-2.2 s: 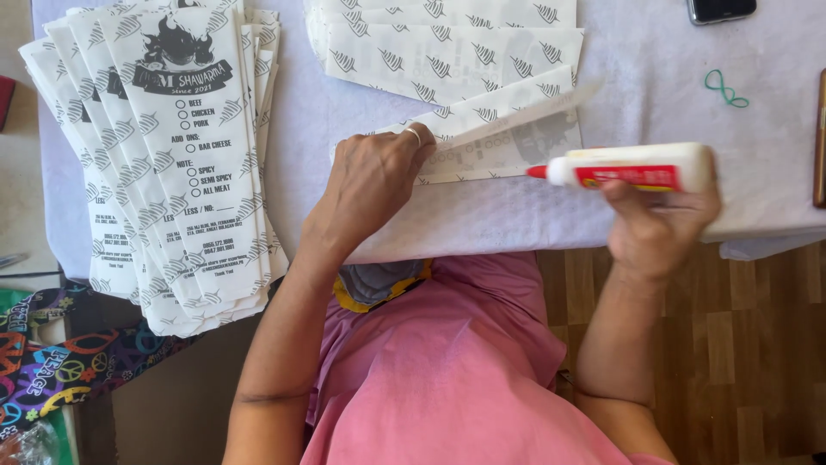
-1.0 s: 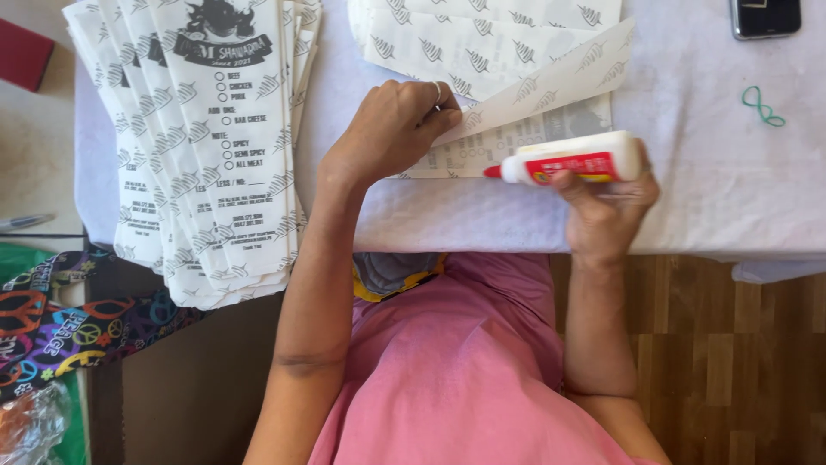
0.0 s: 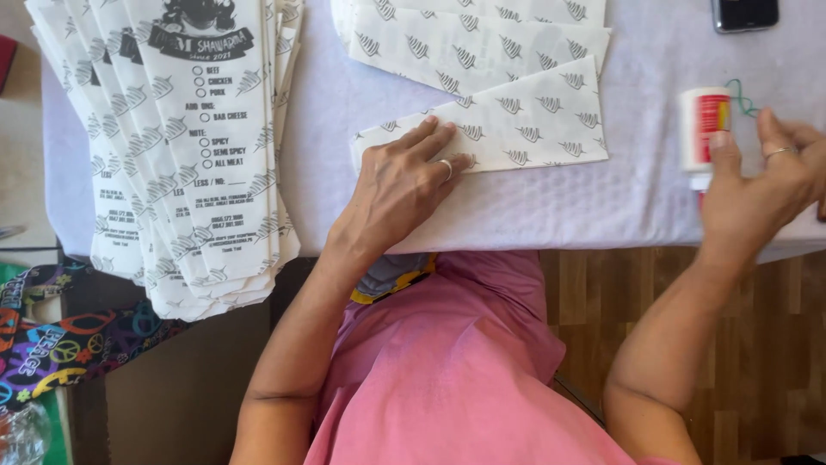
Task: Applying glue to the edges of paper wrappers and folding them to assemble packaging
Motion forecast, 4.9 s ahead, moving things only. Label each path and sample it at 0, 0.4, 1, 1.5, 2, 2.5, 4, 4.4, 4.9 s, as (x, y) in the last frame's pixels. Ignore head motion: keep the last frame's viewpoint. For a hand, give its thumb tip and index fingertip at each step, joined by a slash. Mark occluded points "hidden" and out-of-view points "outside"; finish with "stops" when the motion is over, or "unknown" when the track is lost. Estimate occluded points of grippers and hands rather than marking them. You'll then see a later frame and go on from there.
left hand: (457, 166)/(464, 164) (455, 173)/(462, 172) (454, 173)/(460, 173) (432, 213)/(439, 170) (413, 204)/(418, 177) (462, 146)/(460, 104) (424, 166)/(438, 135) (442, 162)/(411, 111) (423, 171)/(390, 119)
right hand: (720, 134)/(769, 107) (562, 160)/(562, 164) (561, 158)/(561, 162) (542, 184)/(536, 155) (519, 171)/(533, 103) (519, 167)/(535, 82) (522, 167)/(546, 74) (522, 168)/(553, 72) (502, 176)/(537, 77)

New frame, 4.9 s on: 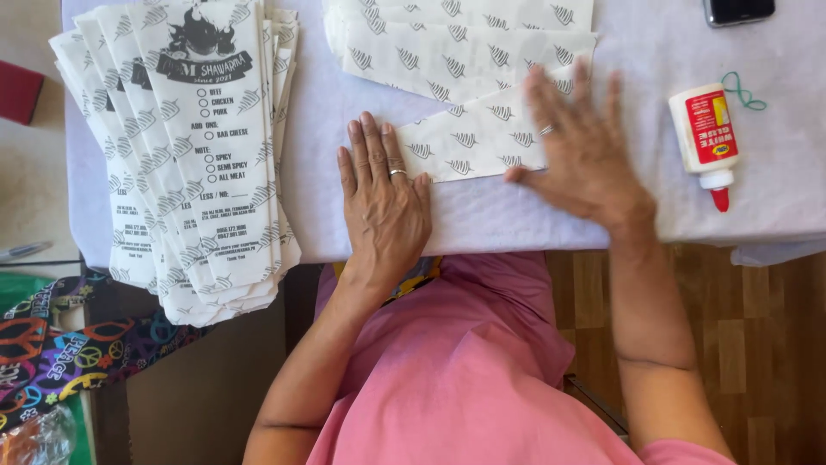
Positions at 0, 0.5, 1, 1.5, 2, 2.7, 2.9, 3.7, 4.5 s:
white glue bottle with red cap: (706, 136) (706, 136) (706, 136) (706, 136) (711, 150) (620, 178) (622, 179) (613, 177) (509, 168)
printed white paper wrapper: (480, 137) (481, 137) (465, 223) (159, 143) (169, 161) stops
printed white paper wrapper: (467, 58) (467, 58) (475, 72) (477, 121) (488, 126) (491, 150) (495, 149) (495, 148) (487, 138)
left hand: (421, 174)/(387, 125) (410, 204)/(467, 149) (413, 241)/(434, 230) (154, 175)/(114, 153) (455, 166)/(459, 131) (445, 151)/(432, 158) (445, 147)/(429, 151) (438, 129)/(414, 150) (445, 129)/(416, 147)
right hand: (497, 175)/(529, 77) (519, 243)/(549, 143) (557, 139)/(570, 79) (560, 162)/(563, 114) (708, 168)/(731, 150) (608, 184)/(657, 178) (610, 183)/(657, 181) (603, 181)/(650, 177) (511, 181)/(547, 156)

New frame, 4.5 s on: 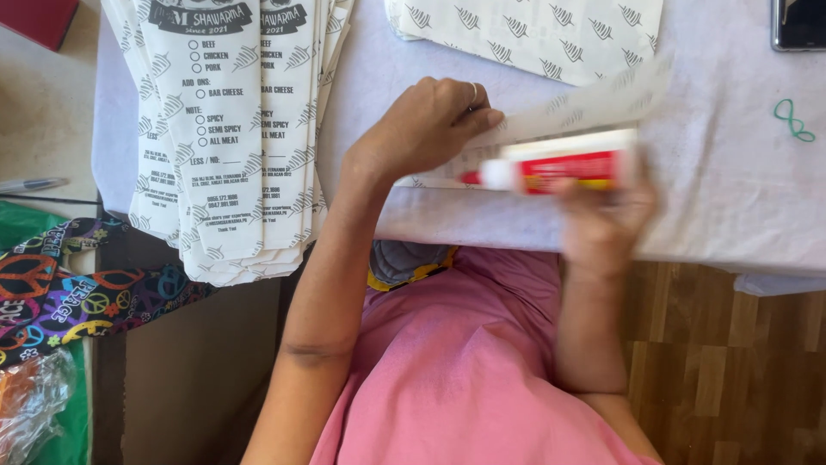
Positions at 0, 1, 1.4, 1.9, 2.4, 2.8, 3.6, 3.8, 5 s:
white glue bottle with red cap: (561, 164) (753, 177) stops
printed white paper wrapper: (536, 132) (529, 147) (527, 149) (523, 159) (523, 160) (522, 158) (518, 158) (508, 179) (231, 127)
printed white paper wrapper: (536, 31) (536, 31) (536, 31) (536, 31) (536, 31) (536, 31) (536, 31) (536, 31) (544, 50)
left hand: (496, 116)/(462, 131) (510, 177)/(510, 145) (508, 178)/(509, 144) (500, 187)/(507, 157) (502, 185)/(509, 151) (537, 188)/(534, 128) (515, 256)/(532, 178) (477, 223)/(515, 197) (366, 144)/(349, 132)
right hand: (558, 178)/(598, 158) (507, 251)/(533, 175) (536, 248)/(572, 173) (536, 210)/(545, 166) (568, 183)/(614, 110) (568, 183)/(612, 110) (574, 188)/(635, 108) (666, 152)/(658, 117) (590, 93)/(581, 82)

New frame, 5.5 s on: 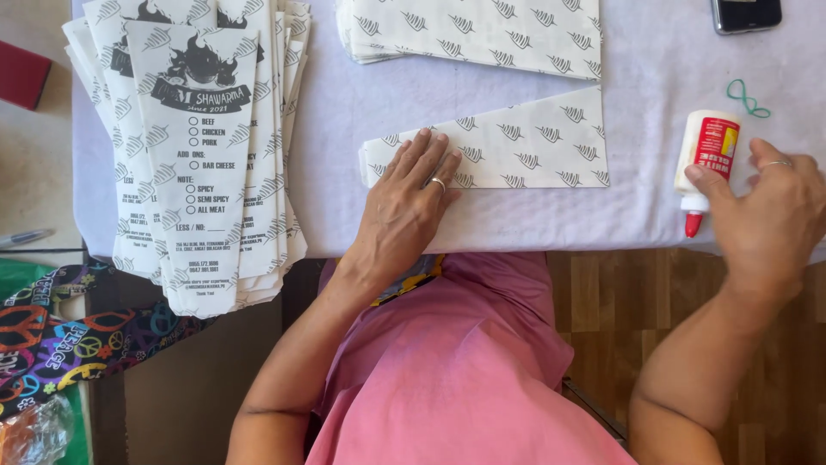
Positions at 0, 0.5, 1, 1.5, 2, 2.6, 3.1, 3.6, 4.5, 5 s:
white glue bottle with red cap: (707, 160) (717, 181) (622, 177) (713, 184) (571, 177) (462, 168) (706, 170) stops
printed white paper wrapper: (493, 147) (497, 147) (507, 147) (515, 145) (509, 139) (508, 131) (492, 151) (496, 151) (486, 152) (488, 154)
left hand: (454, 186)/(455, 153) (452, 166)/(448, 170) (441, 149)/(425, 161) (442, 142)/(420, 154) (435, 130)/(421, 145) (433, 123)/(407, 149) (472, 212)/(481, 168) (483, 233)/(480, 167) (448, 238)/(360, 164) (486, 227)/(414, 135)
right hand: (693, 170)/(759, 142) (707, 188)/(756, 164) (608, 179)/(663, 172) (702, 183)/(756, 186) (562, 180)/(607, 172) (459, 179)/(494, 161) (726, 152)/(757, 125) (519, 250)/(548, 168) (529, 171)/(564, 90) (529, 172)/(564, 89)

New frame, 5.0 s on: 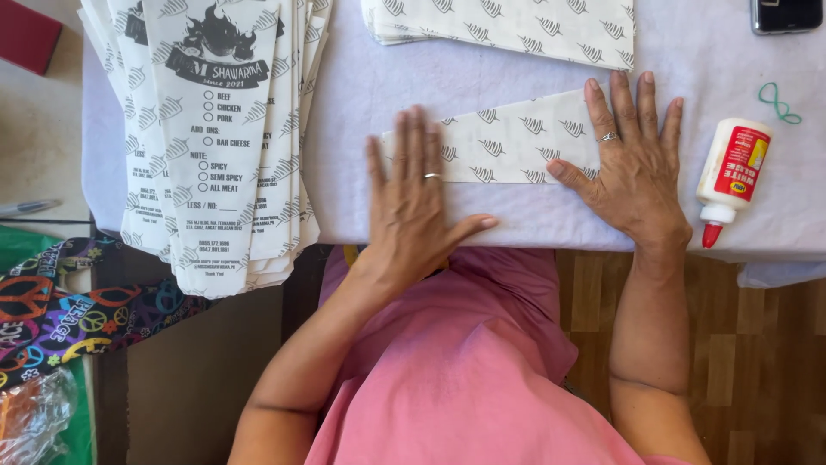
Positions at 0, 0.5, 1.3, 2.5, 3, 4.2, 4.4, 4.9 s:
white glue bottle with red cap: (733, 171) (733, 171) (730, 169) (651, 174) (735, 187) (726, 156) (717, 163) (719, 162)
printed white paper wrapper: (510, 145) (507, 168) (232, 138) stops
printed white paper wrapper: (506, 26) (506, 26) (506, 26) (544, 132) (545, 131) (521, 137) stops
left hand: (502, 220)/(435, 121) (485, 251)/(511, 169) (218, 150)/(204, 140) (477, 117)/(459, 121) (475, 113)/(459, 119) (451, 180)/(483, 136) (459, 173)/(454, 170) (432, 168)/(431, 168)
right hand: (551, 165)/(593, 81) (528, 115)/(538, 73) (714, 174)/(774, 140) (637, 180)/(691, 185) (721, 187)/(773, 209) (755, 140)/(760, 127) (745, 150)/(761, 122) (598, 170)/(596, 170)

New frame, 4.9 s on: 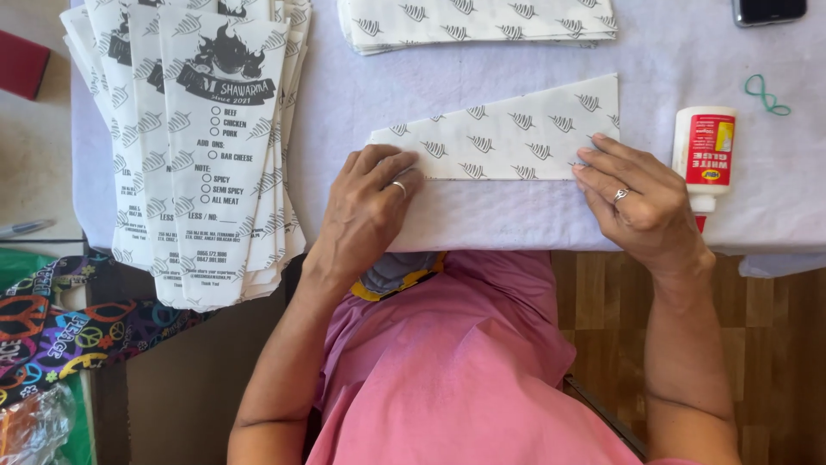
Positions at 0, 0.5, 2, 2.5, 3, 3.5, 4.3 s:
left hand: (414, 176)/(414, 176) (408, 176)/(414, 172) (436, 211)/(447, 176) (431, 206)/(436, 177) (513, 134)/(494, 96) (408, 181)/(361, 135) (473, 169)/(472, 111)
right hand: (582, 171)/(579, 171) (585, 172)/(585, 175) (547, 212)/(539, 176) (520, 180)/(546, 98) (520, 180)/(546, 92) (519, 181)/(552, 84) (545, 175)/(613, 63)

